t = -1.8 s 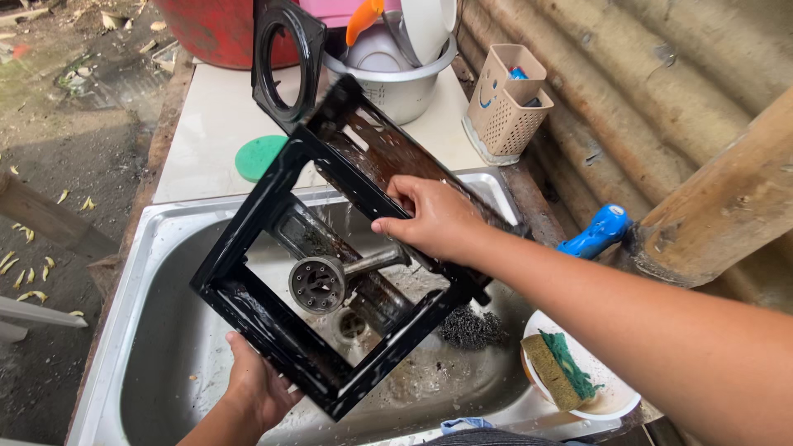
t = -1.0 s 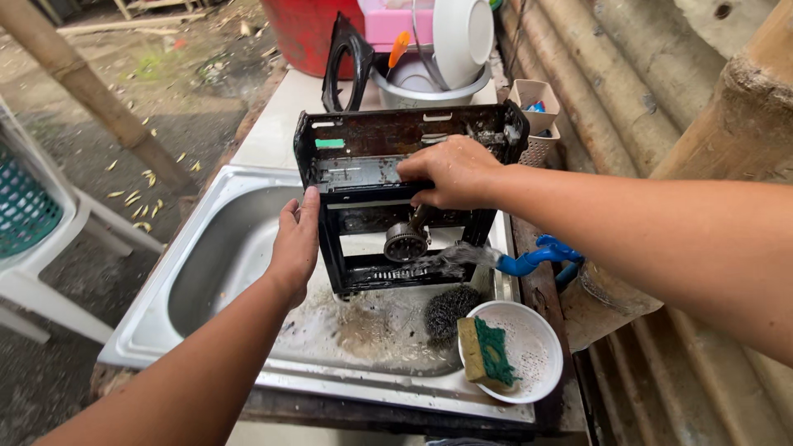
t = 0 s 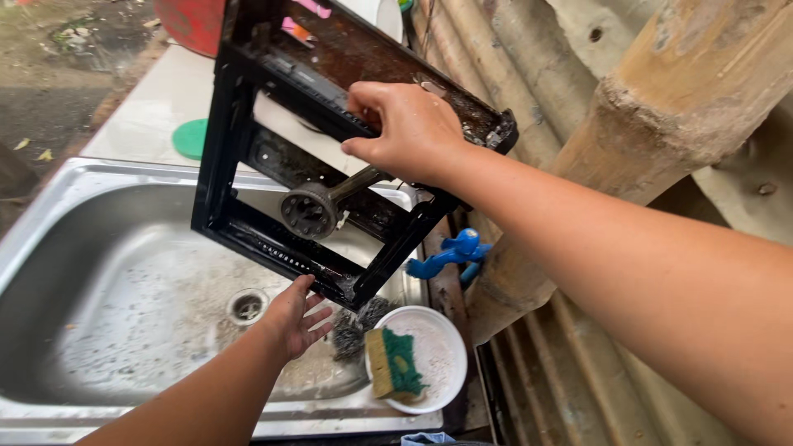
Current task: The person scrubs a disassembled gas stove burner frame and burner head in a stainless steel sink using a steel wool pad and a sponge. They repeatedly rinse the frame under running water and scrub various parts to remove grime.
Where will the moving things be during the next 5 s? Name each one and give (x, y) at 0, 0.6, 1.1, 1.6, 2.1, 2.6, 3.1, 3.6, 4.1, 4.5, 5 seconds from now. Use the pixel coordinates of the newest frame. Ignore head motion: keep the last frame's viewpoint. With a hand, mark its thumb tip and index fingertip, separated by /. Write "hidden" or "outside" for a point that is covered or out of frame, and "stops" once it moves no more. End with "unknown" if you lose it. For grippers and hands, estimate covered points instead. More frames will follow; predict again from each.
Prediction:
black gas stove frame with burner: (341, 161) (342, 162) (259, 192) (188, 220) (269, 216) (272, 220) (236, 227) (225, 214) (232, 218) (241, 234) (276, 206)
left hand: (311, 277)/(318, 283) (352, 259)/(362, 282) (169, 285)/(219, 309) (98, 290)/(13, 305) (232, 223)/(152, 221) (231, 246)/(142, 228) (180, 276)/(80, 269) (180, 281)/(83, 290) (186, 304)/(117, 329) (212, 329)/(195, 335) (288, 345)/(249, 335)
right hand: (347, 152)/(366, 120) (352, 142)/(369, 109) (303, 144)/(326, 132) (294, 240)/(309, 234) (355, 269)/(344, 271) (365, 275)/(358, 266) (336, 267)/(333, 265) (312, 244)/(316, 238) (332, 201)/(335, 196) (325, 178)/(335, 159) (313, 178)/(323, 149)

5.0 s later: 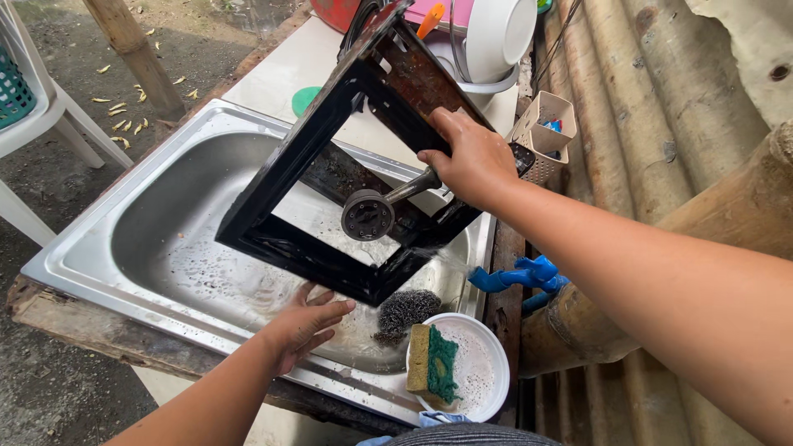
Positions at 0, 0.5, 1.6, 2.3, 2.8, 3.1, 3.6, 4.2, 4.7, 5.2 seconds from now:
black gas stove frame with burner: (378, 173) (435, 149) (392, 170) (375, 169) (311, 176) (308, 181) (307, 184) (310, 178) (294, 173) (273, 147)
left hand: (351, 302)/(319, 281) (423, 268)/(428, 280) (356, 265)/(326, 265) (318, 189)/(289, 162) (296, 240)/(247, 229) (295, 242)/(240, 232) (296, 242)/(240, 227) (297, 244)/(244, 228) (264, 243)/(227, 234) (200, 232)/(185, 218)
right hand: (419, 156)/(437, 130) (440, 165)/(441, 140) (409, 175)/(411, 151) (395, 163)/(393, 142) (348, 159)/(343, 150) (448, 225)/(458, 240) (444, 243)/(444, 262) (443, 264)/(449, 265) (407, 225)/(419, 236) (408, 120)/(392, 117)

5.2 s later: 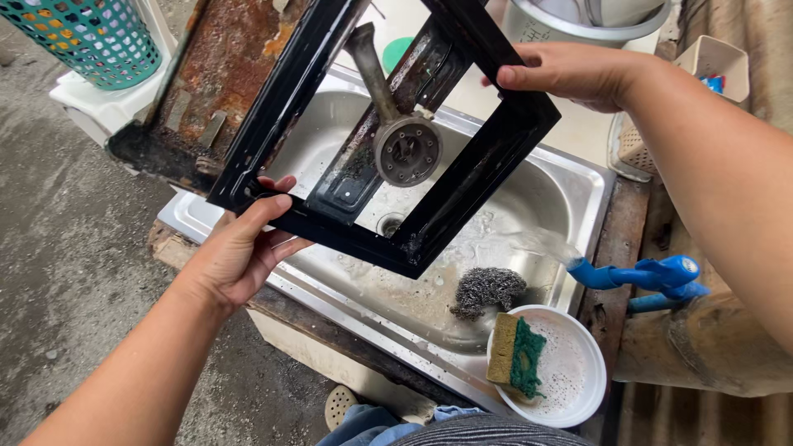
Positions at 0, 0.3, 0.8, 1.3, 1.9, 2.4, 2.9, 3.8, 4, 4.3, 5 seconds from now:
black gas stove frame with burner: (353, 118) (381, 139) (441, 145) (454, 133) (457, 153) (454, 114) (441, 93) (452, 112) (459, 112) (464, 110) (400, 84)
left hand: (284, 200)/(273, 186) (311, 227)/(309, 205) (397, 238)/(391, 235) (408, 250)/(405, 251) (436, 250)/(430, 250) (386, 202)/(379, 195) (387, 131)/(399, 151) (357, 96)/(339, 95) (362, 97)/(340, 93) (362, 104)/(338, 92) (358, 150)/(333, 158)
right hand: (500, 85)/(483, 82) (493, 95)/(497, 77) (533, 142)/(554, 69) (551, 120)/(583, 40) (534, 144)/(568, 61) (547, 131)/(583, 83) (573, 92)/(581, 92) (526, 190)/(511, 191) (521, 200)/(507, 194) (514, 206)/(509, 191) (543, 147)/(549, 97)

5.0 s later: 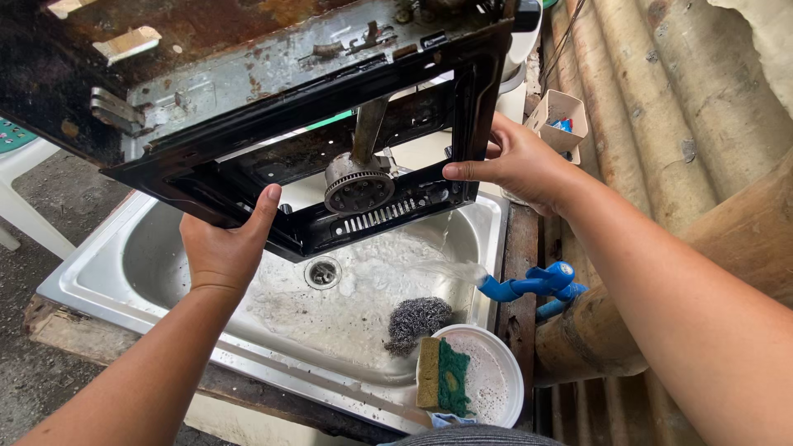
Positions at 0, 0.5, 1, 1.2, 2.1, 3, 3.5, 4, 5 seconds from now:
black gas stove frame with burner: (316, 124) (323, 146) (358, 241) (365, 251) (364, 224) (320, 260) (297, 250) (309, 256) (309, 256)
left hand: (280, 188)/(254, 197) (261, 189)/(234, 197) (266, 206)/(268, 239) (278, 224)/(282, 258) (369, 242)/(357, 251) (264, 334)/(303, 276) (211, 262)/(260, 236) (360, 246)/(366, 251) (479, 275)/(480, 278)
right hand: (449, 175)/(449, 132) (435, 194)/(436, 167) (431, 191)/(439, 216) (434, 202)/(442, 227) (396, 173)/(407, 185) (381, 248)/(378, 258) (331, 269)/(308, 291) (420, 270)/(403, 260) (508, 192)/(501, 196)

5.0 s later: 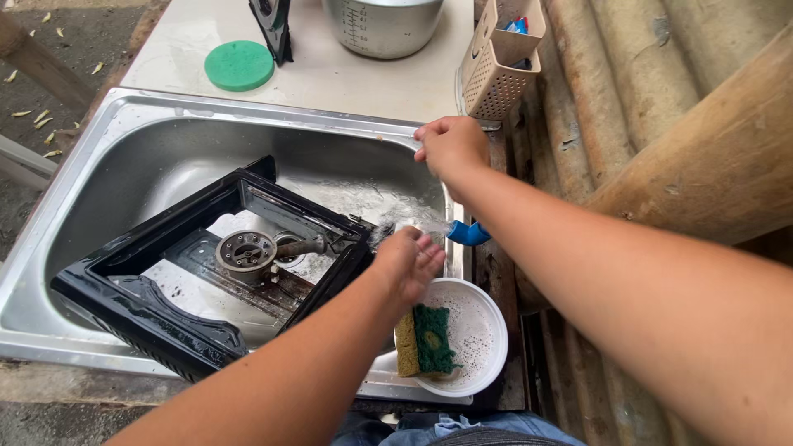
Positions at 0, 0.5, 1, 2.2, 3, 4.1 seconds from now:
black gas stove frame with burner: (223, 266) (223, 266) (223, 266) (191, 292) (226, 272) (246, 244)
steel wool pad: (320, 330) (320, 330) (320, 330) (320, 330) (265, 193) (199, 298)
blue plastic tap handle: hidden hidden (493, 201) (511, 181) stops
left hand: (421, 232)/(425, 232) (342, 200)/(344, 204) (311, 179)/(323, 180) (122, 253)/(128, 287) (137, 267)/(163, 298) (231, 269)/(283, 295)
right hand: (425, 133)/(419, 140) (456, 220)/(431, 201) (508, 221)/(497, 203) (389, 237)/(400, 220) (373, 179)/(387, 152) (384, 222)/(388, 183)

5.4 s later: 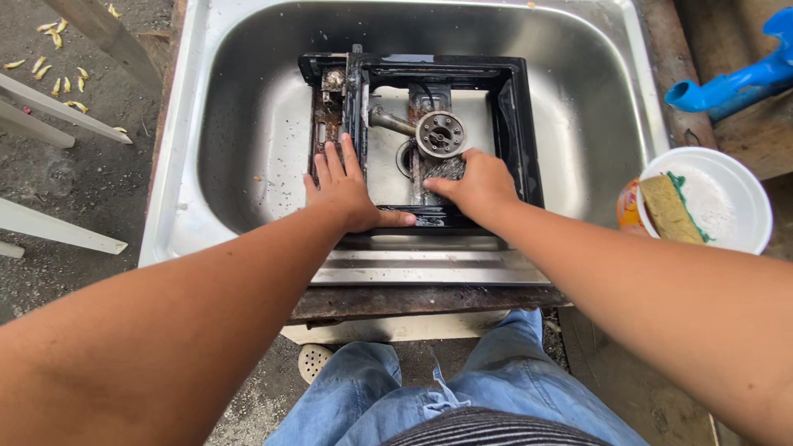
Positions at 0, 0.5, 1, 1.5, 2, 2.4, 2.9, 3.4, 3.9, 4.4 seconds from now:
steel wool pad: (446, 171) (430, 179) (422, 178) (462, 155) (426, 199) (432, 178) (396, 168) (393, 196) (394, 181) (422, 127)
right hand: (427, 185)/(466, 158) (427, 195)/(450, 184) (421, 190)/(441, 174) (462, 161)/(480, 141) (421, 207)/(434, 201) (432, 183)/(446, 181) (414, 173)/(388, 151) (425, 202)/(407, 197) (408, 170)/(406, 162) (427, 132)/(407, 112)

